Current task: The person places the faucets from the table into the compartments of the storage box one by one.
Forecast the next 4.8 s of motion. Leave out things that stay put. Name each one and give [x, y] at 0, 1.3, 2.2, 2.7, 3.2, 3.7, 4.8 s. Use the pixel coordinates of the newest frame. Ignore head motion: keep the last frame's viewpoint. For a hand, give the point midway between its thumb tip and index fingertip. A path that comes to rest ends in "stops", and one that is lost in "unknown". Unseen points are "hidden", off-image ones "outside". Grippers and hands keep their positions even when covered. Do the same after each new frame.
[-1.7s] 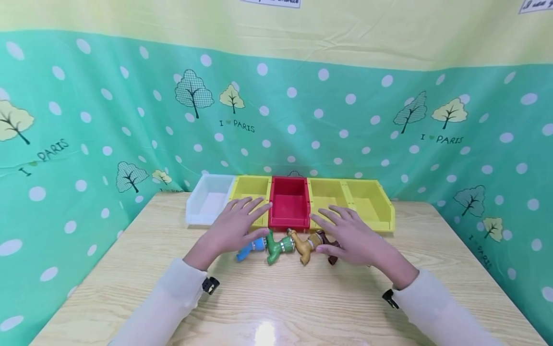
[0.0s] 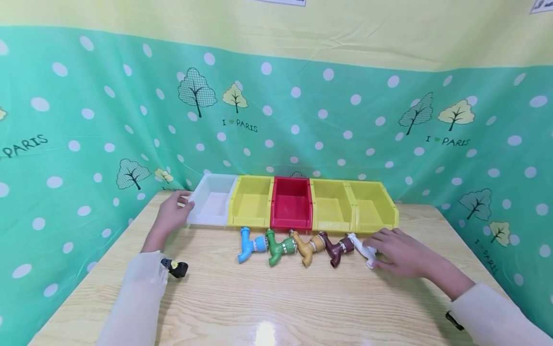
white plastic faucet: [365, 251] [359, 250] [369, 236] [367, 216] [367, 203] [362, 203] [360, 209]
right hand: [366, 257] [358, 270] [371, 256] [369, 235] [366, 219] [361, 219] [358, 220]

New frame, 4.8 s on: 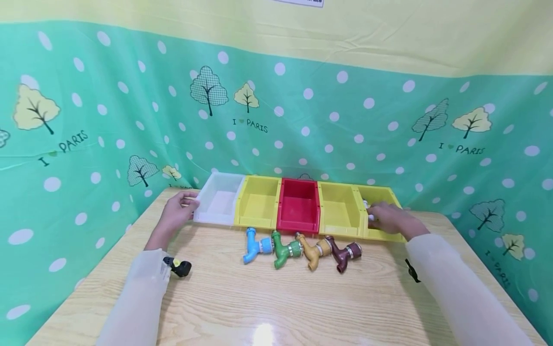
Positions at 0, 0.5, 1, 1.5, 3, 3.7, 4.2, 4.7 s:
dark brown faucet: [344, 254] [344, 254] [344, 254] [344, 254] [338, 254] [344, 248] [346, 229] [343, 216]
right hand: [366, 226] [367, 225] [371, 213] [364, 228] [334, 266] [344, 261] [347, 245] [342, 229]

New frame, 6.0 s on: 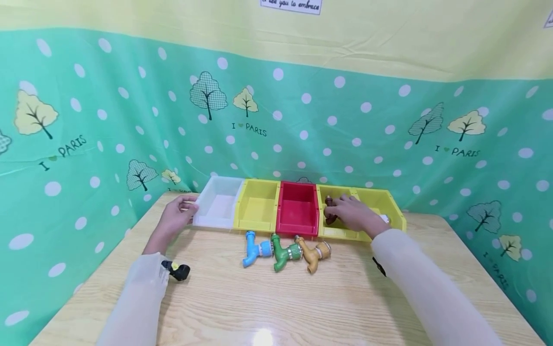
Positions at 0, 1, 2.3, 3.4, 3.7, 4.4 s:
right hand: [330, 218] [326, 216] [332, 221] [316, 253] [312, 261] [307, 270]

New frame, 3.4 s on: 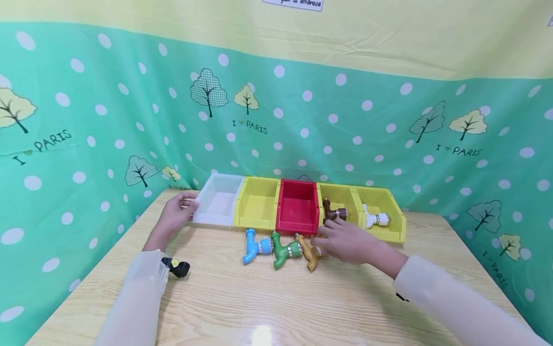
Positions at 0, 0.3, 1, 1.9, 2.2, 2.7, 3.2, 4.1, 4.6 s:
tan-orange faucet: [311, 252] [311, 252] [308, 252] [308, 252] [310, 253] [314, 246] [309, 229] [298, 204] [293, 201]
right hand: [315, 251] [312, 259] [307, 268] [310, 271] [313, 271] [316, 263] [310, 250] [296, 222] [290, 215]

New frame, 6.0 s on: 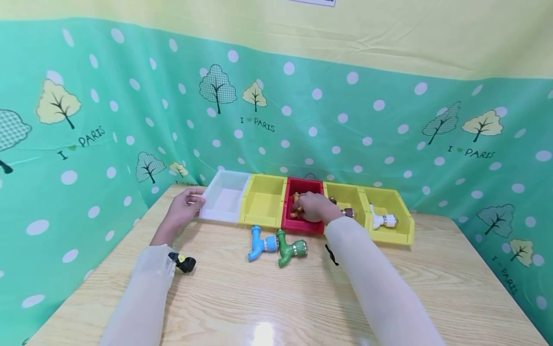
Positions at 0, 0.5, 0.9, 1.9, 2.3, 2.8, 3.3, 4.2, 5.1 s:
right hand: [292, 216] [292, 217] [292, 215] [298, 212] [306, 214] [331, 214] [368, 212] [421, 217] [413, 223]

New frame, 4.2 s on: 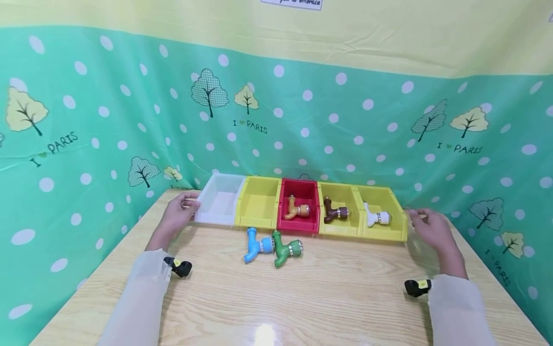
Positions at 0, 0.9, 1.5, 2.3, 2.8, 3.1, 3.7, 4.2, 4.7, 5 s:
blue plastic faucet: [257, 246] [257, 246] [257, 246] [257, 246] [257, 247] [259, 246] [260, 246] [260, 248] [261, 232] [260, 218]
left hand: [193, 199] [193, 199] [200, 193] [246, 237] [255, 256] [256, 260] [256, 263] [257, 263] [257, 247] [256, 234]
right hand: [413, 213] [406, 219] stops

